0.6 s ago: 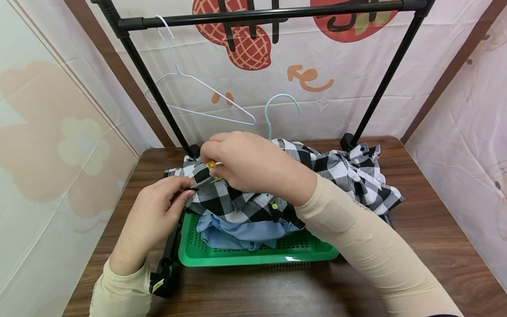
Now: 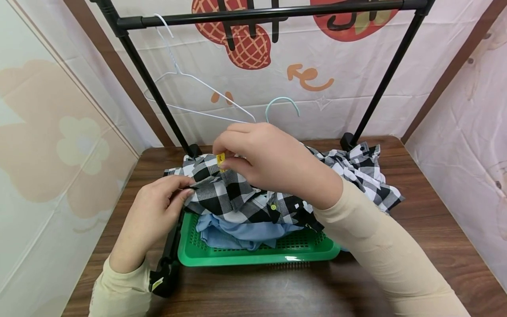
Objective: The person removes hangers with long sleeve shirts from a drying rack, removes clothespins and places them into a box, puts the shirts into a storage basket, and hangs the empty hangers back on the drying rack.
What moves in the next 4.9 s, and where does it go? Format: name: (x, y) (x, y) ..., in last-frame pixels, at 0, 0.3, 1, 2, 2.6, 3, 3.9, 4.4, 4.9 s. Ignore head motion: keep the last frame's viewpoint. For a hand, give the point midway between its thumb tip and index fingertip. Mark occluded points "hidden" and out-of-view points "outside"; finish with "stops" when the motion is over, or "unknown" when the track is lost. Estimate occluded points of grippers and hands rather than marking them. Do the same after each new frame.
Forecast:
yellow clothespin: (221, 162) (239, 161) (282, 150) (332, 154) (354, 165) (368, 170) (375, 174) (373, 183) (362, 228)
black and white checked shirt: (277, 201) (281, 199) (286, 187) stops
mint green wire hanger: (267, 119) (266, 118) (268, 147) stops
right hand: (209, 163) (228, 161) (274, 149) (327, 155) (349, 165) (365, 169) (371, 174) (366, 178) (363, 176)

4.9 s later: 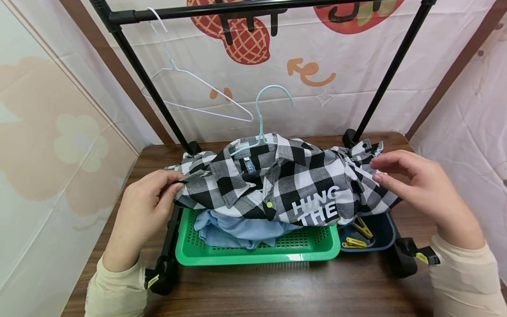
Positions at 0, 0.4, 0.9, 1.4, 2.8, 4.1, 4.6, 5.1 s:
black and white checked shirt: (284, 181) (284, 183) (282, 184) (282, 186) (290, 180) (299, 176) (303, 181) (302, 186)
mint green wire hanger: (261, 141) (265, 143) (271, 150) (277, 155) (291, 143) (304, 142) (290, 149) (276, 158)
left hand: (173, 182) (174, 181) (174, 180) (176, 181) (192, 168) (208, 160) (233, 168) (250, 167)
right hand: (363, 173) (346, 170) (337, 166) (335, 170) (349, 168) (369, 159) (359, 165) (351, 167)

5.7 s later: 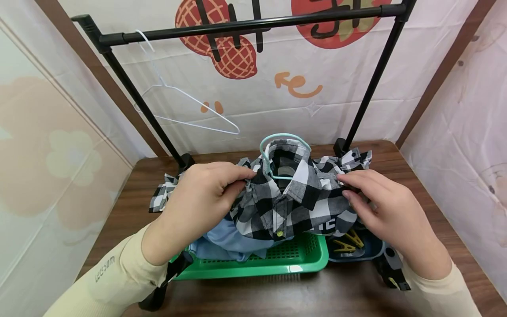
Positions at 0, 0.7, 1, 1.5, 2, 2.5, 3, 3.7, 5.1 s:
mint green wire hanger: (269, 173) (293, 184) (286, 179) (265, 164) (251, 157) (237, 149) (225, 150) (215, 152) (231, 146)
left hand: (241, 179) (262, 185) (255, 180) (234, 168) (220, 162) (205, 155) (195, 157) (186, 158) (203, 158)
right hand: (330, 186) (309, 195) (314, 194) (327, 190) (330, 190) (335, 190) (341, 189) (334, 190) (323, 204)

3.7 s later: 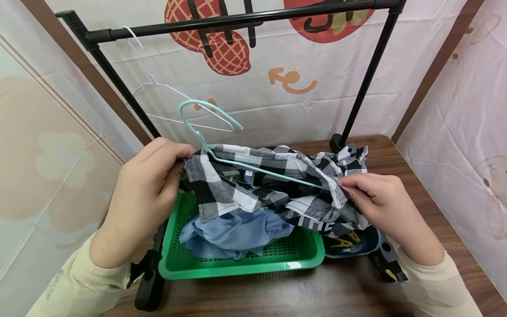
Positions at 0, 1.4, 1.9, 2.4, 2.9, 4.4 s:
mint green wire hanger: (206, 151) (223, 144) (227, 146) (233, 149) (240, 151) (261, 141)
left hand: (176, 157) (194, 156) (200, 160) (205, 162) (210, 164) (200, 170)
right hand: (328, 186) (317, 201) (352, 175) (336, 190) (329, 190) (351, 170)

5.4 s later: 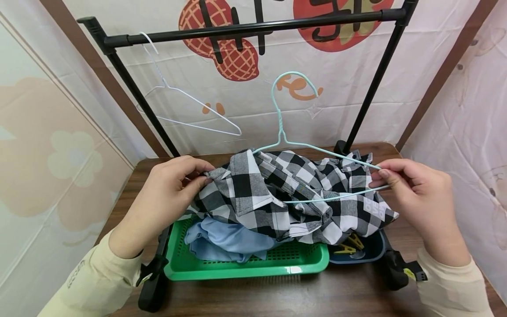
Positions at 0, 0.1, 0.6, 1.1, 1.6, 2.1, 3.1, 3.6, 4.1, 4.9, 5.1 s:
mint green wire hanger: (282, 140) (283, 140) (289, 138) (294, 138) (301, 137) (316, 128) (342, 118) (352, 113) stops
left hand: (201, 175) (200, 176) (197, 180) (197, 186) (203, 194) (196, 194) (186, 199) (186, 205) (189, 215) (181, 184) (172, 166)
right hand: (366, 171) (368, 171) (375, 169) (381, 166) (390, 163) (407, 160) (426, 154) (433, 152) (436, 151) stops

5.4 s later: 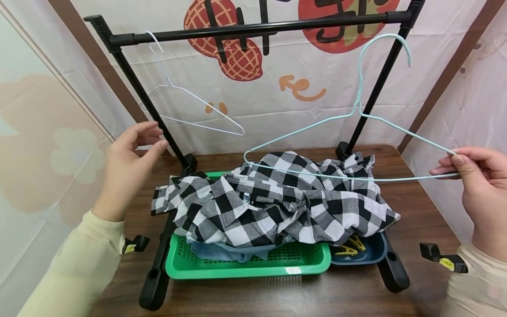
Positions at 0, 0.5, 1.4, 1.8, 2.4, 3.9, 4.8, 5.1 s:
mint green wire hanger: (357, 111) (357, 111) (356, 111) (354, 111) (372, 94) (311, 106) (283, 88) (280, 77)
left hand: (155, 133) (142, 101) (122, 70) (129, 76) (135, 82) (137, 87) stops
right hand: (440, 154) (440, 152) (440, 152) (440, 153) (448, 145) (382, 133) (348, 104) (342, 95)

